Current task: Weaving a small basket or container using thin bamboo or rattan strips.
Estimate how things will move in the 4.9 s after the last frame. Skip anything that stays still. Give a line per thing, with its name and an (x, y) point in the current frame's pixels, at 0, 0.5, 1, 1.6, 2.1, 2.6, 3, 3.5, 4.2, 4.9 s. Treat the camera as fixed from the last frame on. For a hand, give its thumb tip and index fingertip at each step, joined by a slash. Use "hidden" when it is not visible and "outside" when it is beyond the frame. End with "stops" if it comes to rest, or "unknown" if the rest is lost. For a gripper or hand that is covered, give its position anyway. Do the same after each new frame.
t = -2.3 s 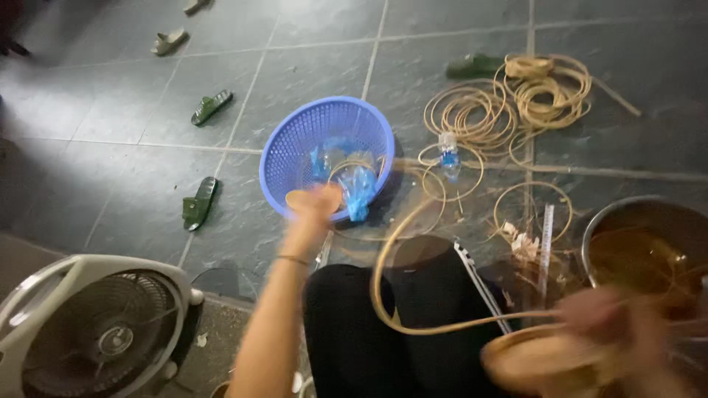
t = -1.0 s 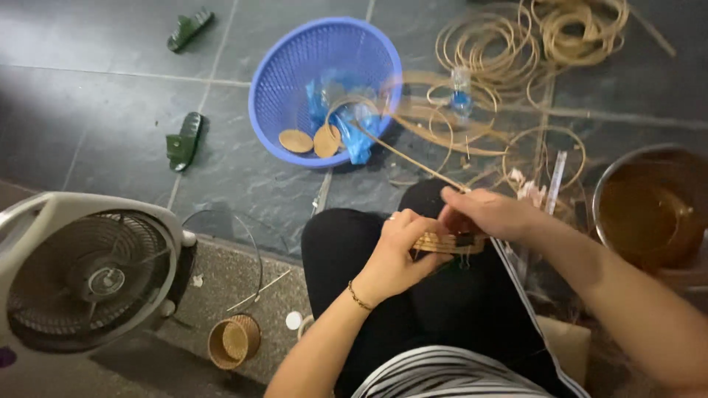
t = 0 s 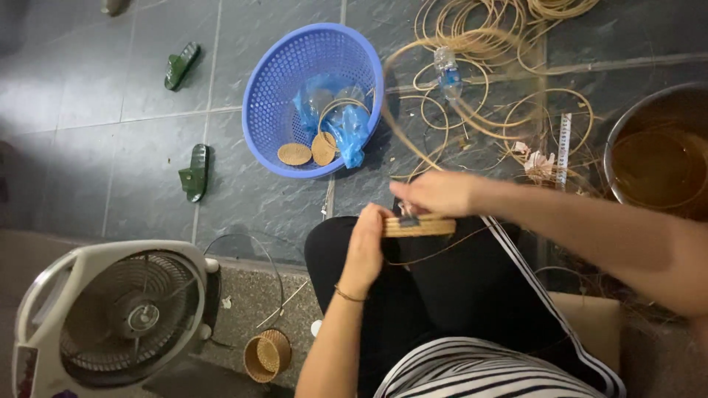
small woven rattan basket (unfinished): (419, 227) (399, 220) (428, 237) (439, 246) (439, 245) (436, 244) (435, 244) (430, 242) (427, 241) (441, 253)
black binder clip: (408, 219) (411, 178) (432, 203) (439, 216) (445, 217) (442, 216) (441, 219) (451, 228) (448, 242) hidden
thick coiled rattan cane: (389, 99) (367, 60) (371, 66) (381, 78) (367, 86) (386, 81) (394, 79) (410, 74) (420, 76) (414, 91)
thin rattan weaving strip: (442, 250) (420, 254) (420, 264) hidden hidden hidden hidden (438, 261) hidden hidden
left hand: (393, 222)/(391, 225) (361, 213)/(364, 225) (390, 224)/(392, 233) (444, 272)/(431, 232) (439, 267)/(429, 233) (436, 266)/(423, 234) (433, 263)/(427, 230) (417, 255)/(418, 231) (417, 252)/(416, 229) (445, 270)/(441, 229)
right hand: (394, 193)/(410, 222) (417, 173)/(404, 174) (435, 208)/(424, 202) (446, 227)/(432, 212) (451, 229)/(439, 212) (449, 228)/(437, 209) (447, 230)/(434, 213) (459, 217)/(444, 220) (451, 223)/(438, 240) (466, 273)/(455, 255)

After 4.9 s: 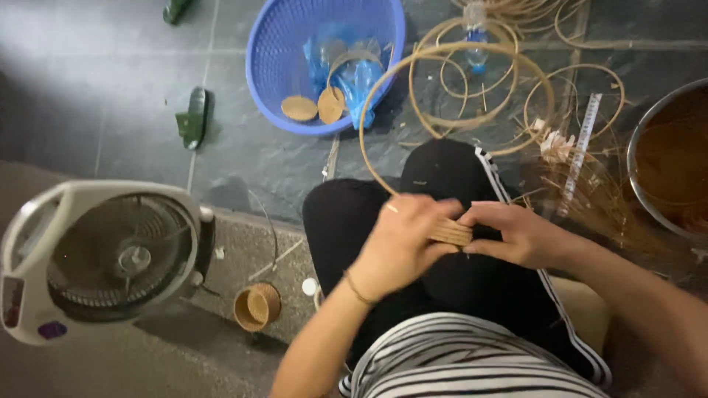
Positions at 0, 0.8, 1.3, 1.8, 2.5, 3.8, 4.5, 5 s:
small woven rattan basket (unfinished): (447, 232) (444, 244) (445, 241) (345, 177) (459, 229) (456, 252) (462, 239) (455, 235)
black binder clip: hidden hidden (482, 249) (385, 190) (488, 244) (490, 248) hidden hidden
thick coiled rattan cane: (437, 49) (428, 62) (446, 54) (378, 10) (416, 52) (454, 73) (451, 57) (454, 53)
thin rattan weaving strip: hidden hidden (423, 197) (452, 204) (465, 183) (514, 258) (430, 281) (431, 291)
left hand: (450, 252)/(451, 208) (387, 227)/(433, 231) (424, 240)/(421, 233) (311, 159)/(318, 158) (440, 217)/(438, 216) (438, 245)/(437, 241) (449, 234)/(450, 231) (452, 235)/(453, 233)
right hand: (471, 254)/(461, 235) (457, 237)/(445, 232) (444, 188)/(444, 180) (637, 133)/(628, 121) (589, 209)/(586, 199) (470, 232)/(459, 231) (496, 228)/(502, 216) (480, 256)/(475, 245)

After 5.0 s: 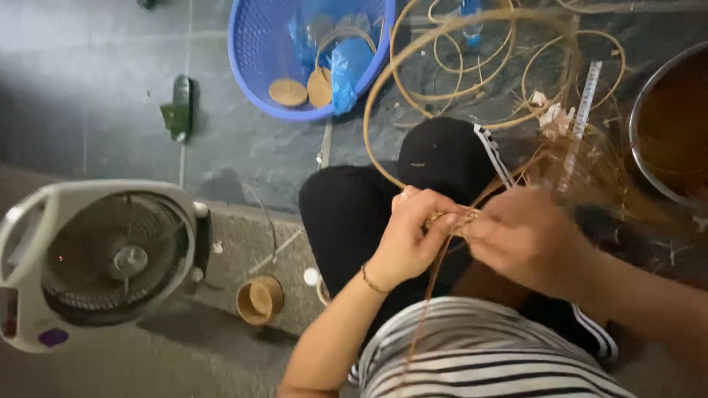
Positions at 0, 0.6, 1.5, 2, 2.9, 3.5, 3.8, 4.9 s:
small woven rattan basket (unfinished): (456, 223) (464, 245) (462, 239) (455, 238) (451, 219) (466, 229) (465, 234) (431, 223)
black binder clip: hidden (486, 239) (489, 233) (489, 236) (493, 230) (495, 227) (494, 229) hidden
thick coiled rattan cane: (454, 24) (450, 46) (459, 44) (467, 52) (443, 23) (468, 33) (451, 27) (361, 37)
thin rattan weaving strip: (431, 282) (450, 191) (508, 273) (498, 301) (498, 286) (502, 285) (467, 280) (471, 285)
left hand: (453, 223)/(454, 221) (437, 225)/(456, 232) (446, 246)/(451, 235) (448, 248)/(446, 243) (447, 218)/(449, 215) (444, 235)/(454, 232) (443, 237)/(452, 232) (414, 226)/(413, 221)
right hand: (481, 245)/(476, 233) (486, 210)/(469, 204) (479, 192)/(474, 202) (475, 219)/(465, 219) (469, 240)/(472, 230) (472, 208)/(459, 208) (498, 150)/(483, 170) (432, 219)/(423, 221)

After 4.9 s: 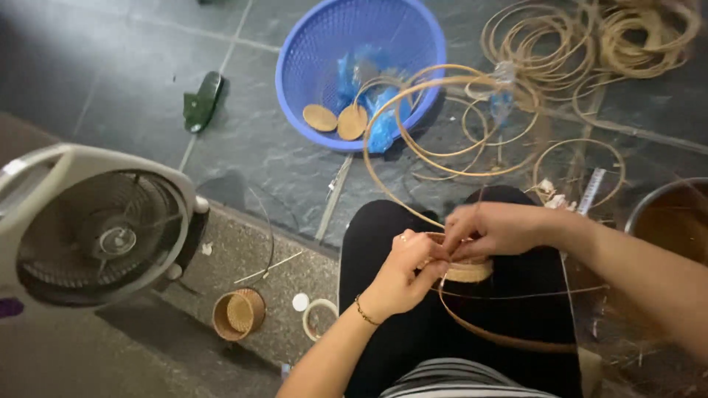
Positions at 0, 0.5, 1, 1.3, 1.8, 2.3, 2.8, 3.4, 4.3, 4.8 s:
small woven rattan basket (unfinished): (462, 265) (467, 250) (452, 238) (452, 236) (452, 240) (453, 245) (449, 241) (450, 243) (436, 230) (451, 239)
black binder clip: hidden (496, 258) (489, 249) (485, 244) (485, 247) (488, 255) (486, 247) stops
thick coiled rattan cane: (437, 82) (451, 72) (445, 59) (452, 54) (450, 60) (442, 58) (439, 54) stops
thin rattan weaving strip: (487, 334) (528, 218) (467, 183) (465, 191) (461, 196) (424, 264) (451, 155) (502, 195) (451, 151) (418, 187)
left hand: (444, 265)/(445, 260) (448, 246)/(450, 243) (442, 230)/(445, 226) (434, 238)/(433, 233) (413, 235)/(428, 240) (425, 240)/(433, 237) (431, 248)/(431, 241) (428, 248)/(432, 245) (426, 221)/(427, 219) (422, 235)/(426, 231)
right hand: (459, 262)/(447, 261) (536, 127)/(525, 132) (471, 230)/(472, 217) (462, 236)/(457, 232) (460, 197)/(452, 194) (450, 200)/(439, 211) (455, 209)/(440, 215) (490, 149)/(480, 154) (454, 232)/(448, 220) (452, 192)/(448, 194)

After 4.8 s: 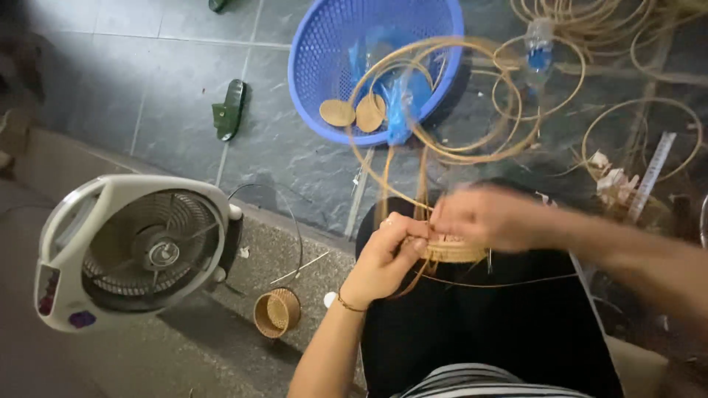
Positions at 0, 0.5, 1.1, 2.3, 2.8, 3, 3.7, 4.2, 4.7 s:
small woven rattan basket (unfinished): (454, 247) (453, 244) (453, 244) (446, 247) (452, 217) (456, 220) (462, 232) (459, 240) (456, 241)
black binder clip: (489, 256) (490, 252) (490, 250) (485, 252) (481, 228) (489, 226) (493, 244) stops
thick coiled rattan cane: (431, 42) (439, 37) (425, 48) (427, 51) (386, 36) (370, 45) (395, 45) (417, 47) (428, 43)
thin rattan weaving strip: (421, 188) (469, 178) (528, 217) (431, 163) (541, 292) (443, 172) (493, 152) (470, 185) (511, 222)
left hand: (422, 243)/(425, 238) (424, 244)/(431, 240) (428, 249)/(435, 240) (429, 246)/(427, 241) (431, 221)/(434, 211) (435, 216)/(440, 209) (438, 232)/(441, 224) (433, 236)/(437, 231) (432, 240)/(438, 235)
right hand: (457, 191)/(455, 192) (465, 196)/(465, 192) (467, 185)/(449, 207) (450, 245)/(441, 243) (534, 115)/(519, 108) (475, 188)/(476, 177) (475, 203)/(463, 212) (467, 206)/(458, 213) (459, 192)/(454, 198)

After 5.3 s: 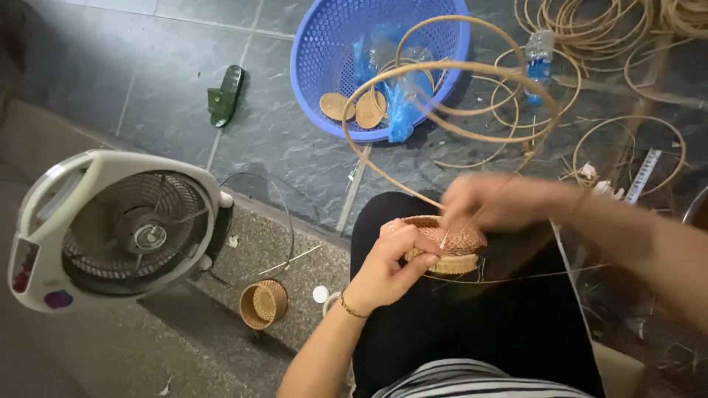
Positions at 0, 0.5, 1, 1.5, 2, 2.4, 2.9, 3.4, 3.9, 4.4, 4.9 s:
thick coiled rattan cane: (431, 65) (442, 53) (431, 57) (430, 52) (431, 44) (415, 54) (438, 65) (422, 49) (424, 50) (438, 53) (439, 60)
thin rattan weaving strip: (503, 188) (450, 148) (409, 309) (438, 283) (534, 228) (505, 297) (465, 323) (459, 162) (436, 296) (498, 242) (445, 199)
left hand: (432, 262)/(433, 260) (429, 231)/(431, 228) (431, 232)/(436, 231) (430, 246)/(438, 241) (429, 245)/(438, 239) (434, 244)/(442, 240) (436, 255)/(438, 248) (431, 239)/(437, 233) (436, 246)/(439, 242) (429, 250)/(435, 243) (430, 247)/(435, 241)
right hand: (455, 240)/(459, 239) (492, 174)/(478, 169) (460, 245)/(456, 236) (459, 211)/(452, 208) (450, 177)/(441, 198) (463, 205)/(450, 213) (472, 197)/(460, 193) (472, 217)/(475, 204) (462, 208)/(454, 219) (466, 190)/(466, 194) (465, 182)/(460, 208)

